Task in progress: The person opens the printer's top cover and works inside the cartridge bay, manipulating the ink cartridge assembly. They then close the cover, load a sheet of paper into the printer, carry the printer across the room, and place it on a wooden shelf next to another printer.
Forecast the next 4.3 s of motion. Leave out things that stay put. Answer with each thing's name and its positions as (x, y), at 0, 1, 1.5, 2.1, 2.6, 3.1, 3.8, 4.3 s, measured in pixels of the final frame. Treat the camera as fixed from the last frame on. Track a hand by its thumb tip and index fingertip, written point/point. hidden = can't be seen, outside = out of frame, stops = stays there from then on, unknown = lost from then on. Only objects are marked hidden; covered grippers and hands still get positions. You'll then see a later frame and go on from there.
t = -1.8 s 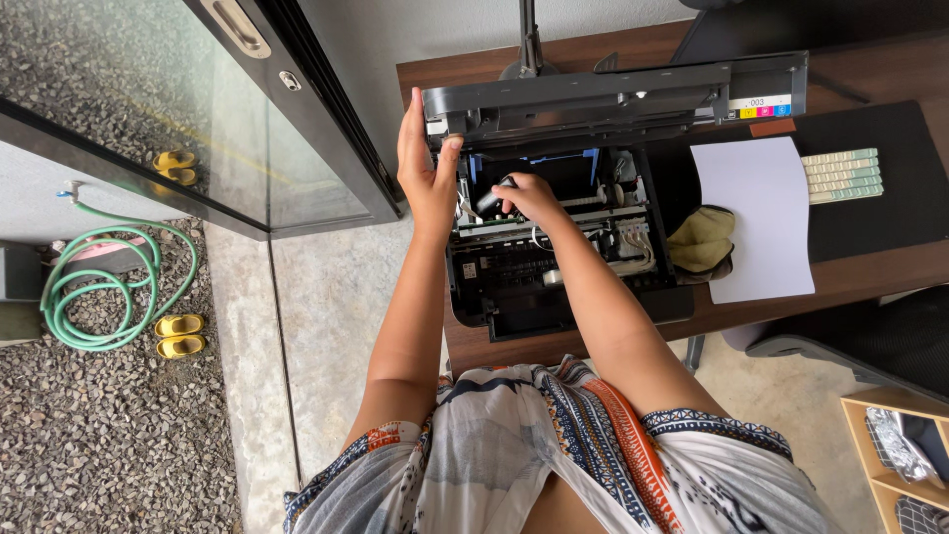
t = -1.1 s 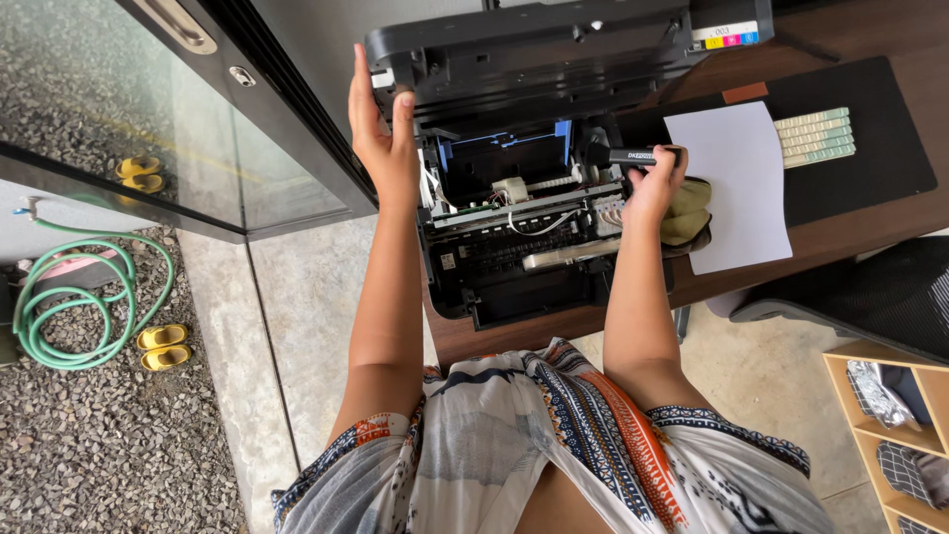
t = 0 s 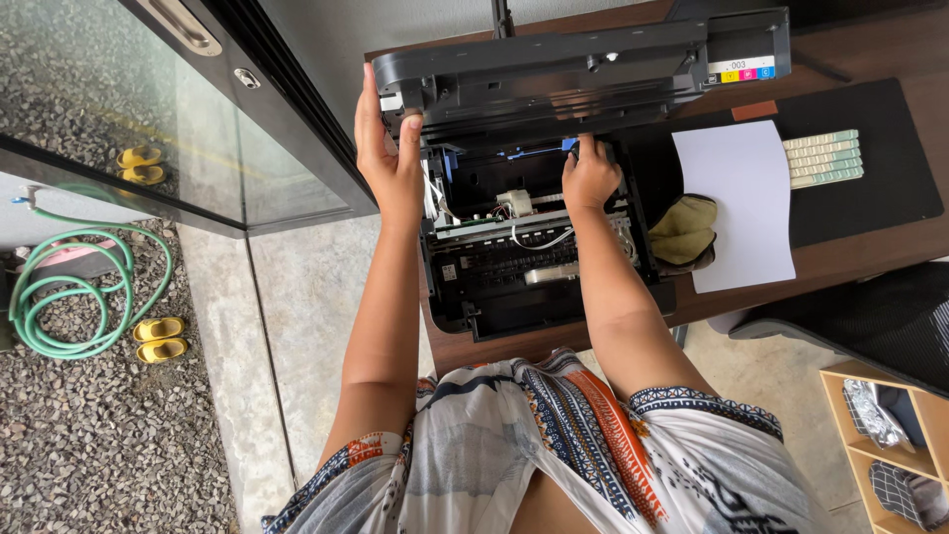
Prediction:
black cleaning brush: (601, 150) (564, 163) (525, 182) (463, 179) (476, 183) (588, 154) (596, 158) (537, 157)
blue paper guide: (569, 145) (521, 158) stops
right hand: (572, 158)/(588, 124) (552, 160)/(555, 157) (519, 182)/(523, 172) (459, 188)/(459, 170) (461, 185)/(463, 178) (579, 153)/(587, 141) (572, 163)/(579, 154) (521, 161)/(540, 139)

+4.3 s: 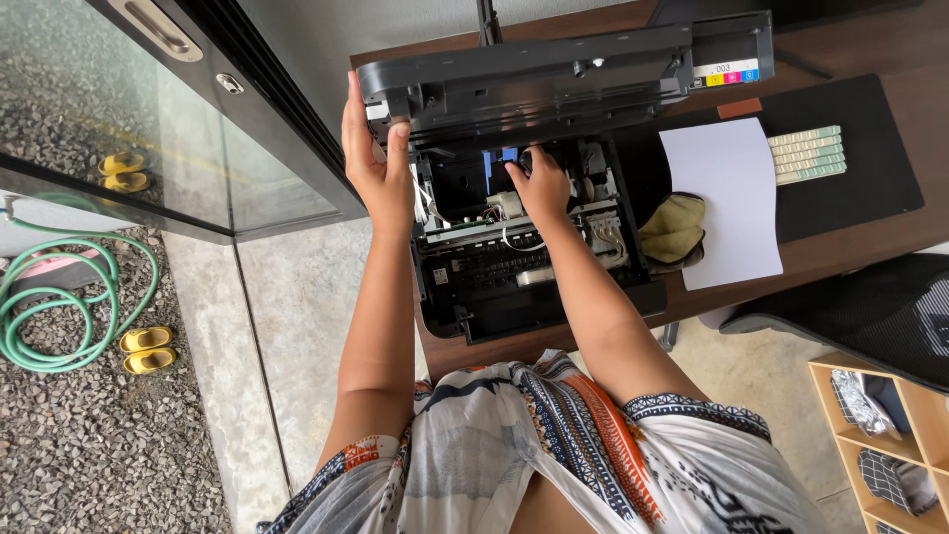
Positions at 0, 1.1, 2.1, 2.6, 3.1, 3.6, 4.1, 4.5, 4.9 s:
black cleaning brush: (526, 160) (533, 174) (584, 165) (570, 161) (479, 189) (479, 170) (467, 191) (464, 185) (470, 181)
blue paper guide: (510, 156) (566, 151) stops
right hand: (511, 165)/(529, 142) (522, 165)/(534, 154) (549, 172)/(555, 177) (546, 168)/(558, 170) (467, 194)/(473, 193) (468, 182)/(479, 177) (460, 187)/(460, 191) (463, 174)/(459, 179) (464, 177)/(463, 183)

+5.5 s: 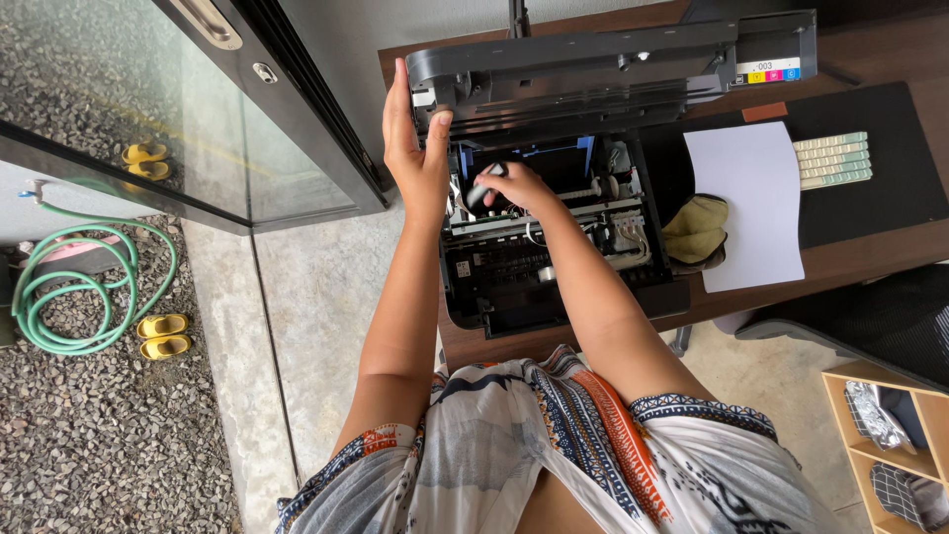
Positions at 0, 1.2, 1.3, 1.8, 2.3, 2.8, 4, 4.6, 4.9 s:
black cleaning brush: (485, 185) (493, 179) (491, 179) (658, 170) (649, 159) (659, 150) (650, 168) (609, 153) (566, 157)
blue paper guide: (586, 153) (586, 153) (586, 153) (586, 153) (586, 153) (586, 153) (586, 153) (585, 145) (552, 149)
right hand: (482, 178)/(481, 182) (483, 181)/(496, 181) (493, 166)/(495, 174) (658, 165)/(667, 160) (643, 163)/(653, 162) (661, 146)/(664, 139) (647, 152)/(649, 159) (585, 157)/(605, 150) (554, 156)/(569, 150)

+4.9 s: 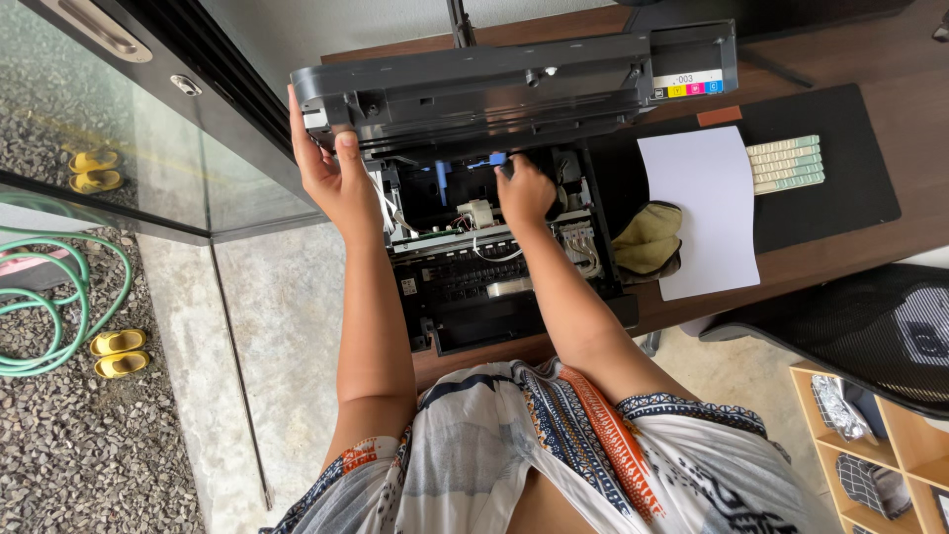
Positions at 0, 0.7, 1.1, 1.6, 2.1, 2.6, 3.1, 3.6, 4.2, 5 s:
black cleaning brush: (509, 169) (544, 162) (496, 171) (546, 173) (454, 197) (540, 183) (541, 199) (609, 135) (602, 143) (599, 141)
black printer top cover: (515, 90) (518, 91) (520, 95) (521, 101) (520, 102) (515, 98) (516, 106) (508, 104) (496, 111) (492, 114)
blue paper guide: (498, 160) (533, 154) (482, 165) (534, 162) (473, 177) stops
blue paper guide: (442, 179) (442, 179) (442, 179) (442, 179) (442, 179) (442, 179) (442, 179) (442, 179) (392, 184) hidden
left hand: (345, 127)/(292, 93) (347, 128)/(295, 92) (350, 133)/(300, 99) (350, 136)/(298, 101) (348, 137)/(296, 103) (346, 137)/(296, 103) (347, 142)/(295, 106) (373, 193)/(352, 192) (404, 195)/(386, 183) (438, 176)/(426, 173)
right hand: (497, 169)/(512, 162) (535, 163)/(550, 154) (481, 173)/(496, 162) (531, 162)/(545, 160) (438, 192)/(443, 175) (520, 184)/(528, 190) (542, 179)/(543, 180) (580, 110)/(613, 83) (576, 119)/(602, 91) (574, 120)/(595, 93)

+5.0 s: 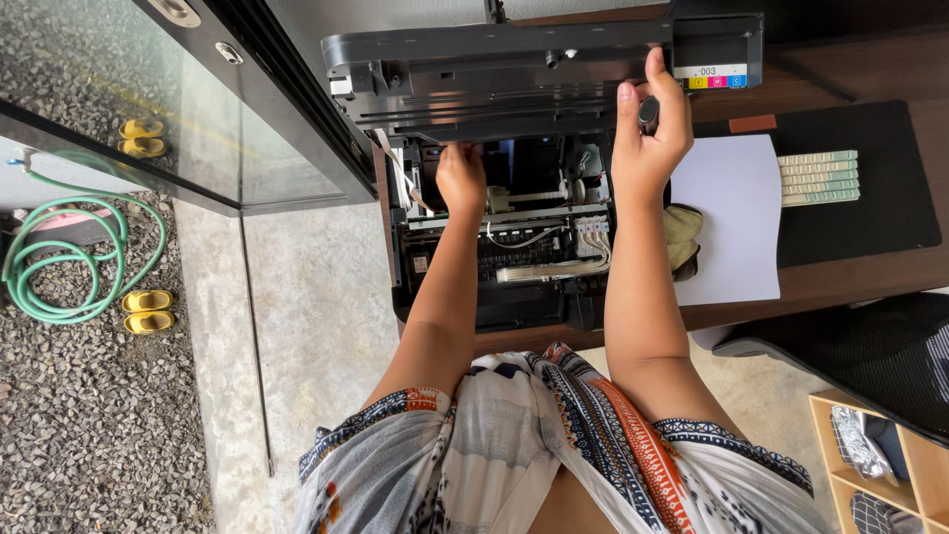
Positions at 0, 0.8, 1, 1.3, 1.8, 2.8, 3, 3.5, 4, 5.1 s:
black cleaning brush: (648, 111) (649, 113) (653, 114) (654, 119) (512, 152) (495, 151) (570, 150) (598, 164) (567, 175) (476, 172)
black printer top cover: (543, 76) (542, 77) (550, 75) (557, 71) (563, 71) (567, 67) (562, 64) (563, 69) (558, 70) (553, 79)
left hand: (474, 149)/(462, 144) (484, 146)/(474, 146) (472, 175)/(468, 170) (417, 135)/(413, 104) (396, 153)/(418, 107) (405, 143)/(422, 105) (401, 143)/(420, 105) (403, 146)/(423, 105) (411, 146)/(436, 103) (418, 144)/(445, 105)
right hand: (624, 87)/(650, 60) (627, 91)/(651, 63) (632, 91)/(658, 60) (642, 103)/(667, 74) (507, 159)/(513, 144) (497, 151)/(503, 145) (555, 149)/(563, 141) (580, 158)/(586, 159) (556, 176)/(566, 173) (463, 171)/(477, 173)

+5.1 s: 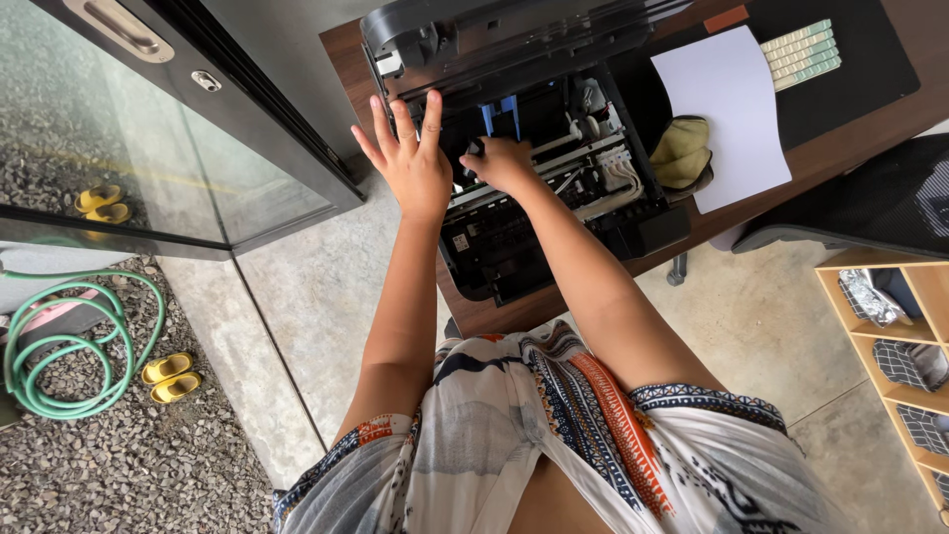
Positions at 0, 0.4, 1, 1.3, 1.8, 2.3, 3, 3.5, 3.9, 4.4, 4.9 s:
black cleaning brush: (473, 153) (483, 148) (474, 157) (607, 146) (562, 185) (586, 179) (658, 135) (493, 205) (550, 190) (537, 195) (497, 216)
black printer top cover: (537, 36) (539, 33) (540, 32) (521, 36) (523, 35) (531, 21) (513, 30) (508, 36) stops
right hand: (460, 155)/(474, 154) (467, 150)/(485, 134) (478, 132)/(484, 142) (593, 140)/(606, 149) (557, 180)/(566, 174) (572, 173)/(578, 165) (651, 131)/(656, 142) (498, 212)/(498, 197) (539, 189)/(549, 178) (525, 198)/(541, 187) (486, 223)/(499, 214)

